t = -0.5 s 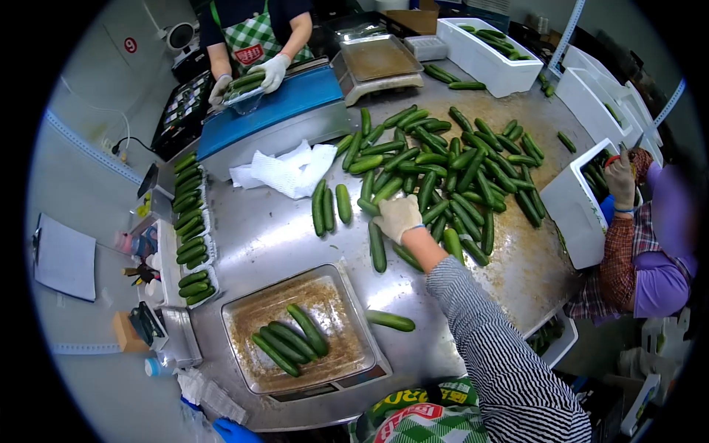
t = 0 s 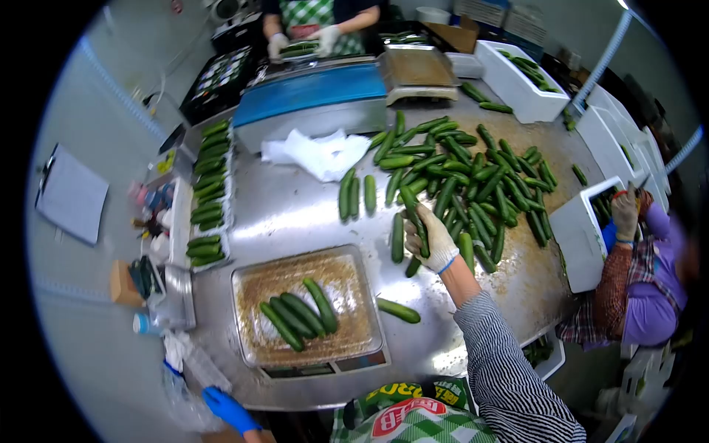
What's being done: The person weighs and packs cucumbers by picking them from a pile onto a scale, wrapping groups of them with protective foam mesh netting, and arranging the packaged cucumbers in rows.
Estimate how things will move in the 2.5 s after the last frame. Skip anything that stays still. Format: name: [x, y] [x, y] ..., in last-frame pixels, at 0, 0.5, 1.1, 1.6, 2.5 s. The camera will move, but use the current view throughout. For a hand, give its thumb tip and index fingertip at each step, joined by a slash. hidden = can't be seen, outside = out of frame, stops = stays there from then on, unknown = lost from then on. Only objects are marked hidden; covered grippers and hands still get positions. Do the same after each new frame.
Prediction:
green cucumber: [415, 220] [337, 295] [340, 304] [325, 297] hidden
clear plastic tray: [206, 368] [199, 377] [205, 379] [212, 388] [217, 363]
left hand: [207, 388]/[216, 391] [207, 393]/[218, 397] [196, 398]/[207, 399] [202, 405]/[210, 397] [202, 383]/[202, 377]
right hand: [418, 209]/[408, 218] [345, 317]/[349, 282] [417, 318]/[417, 306] [318, 318]/[317, 296] [284, 306]/[283, 279]

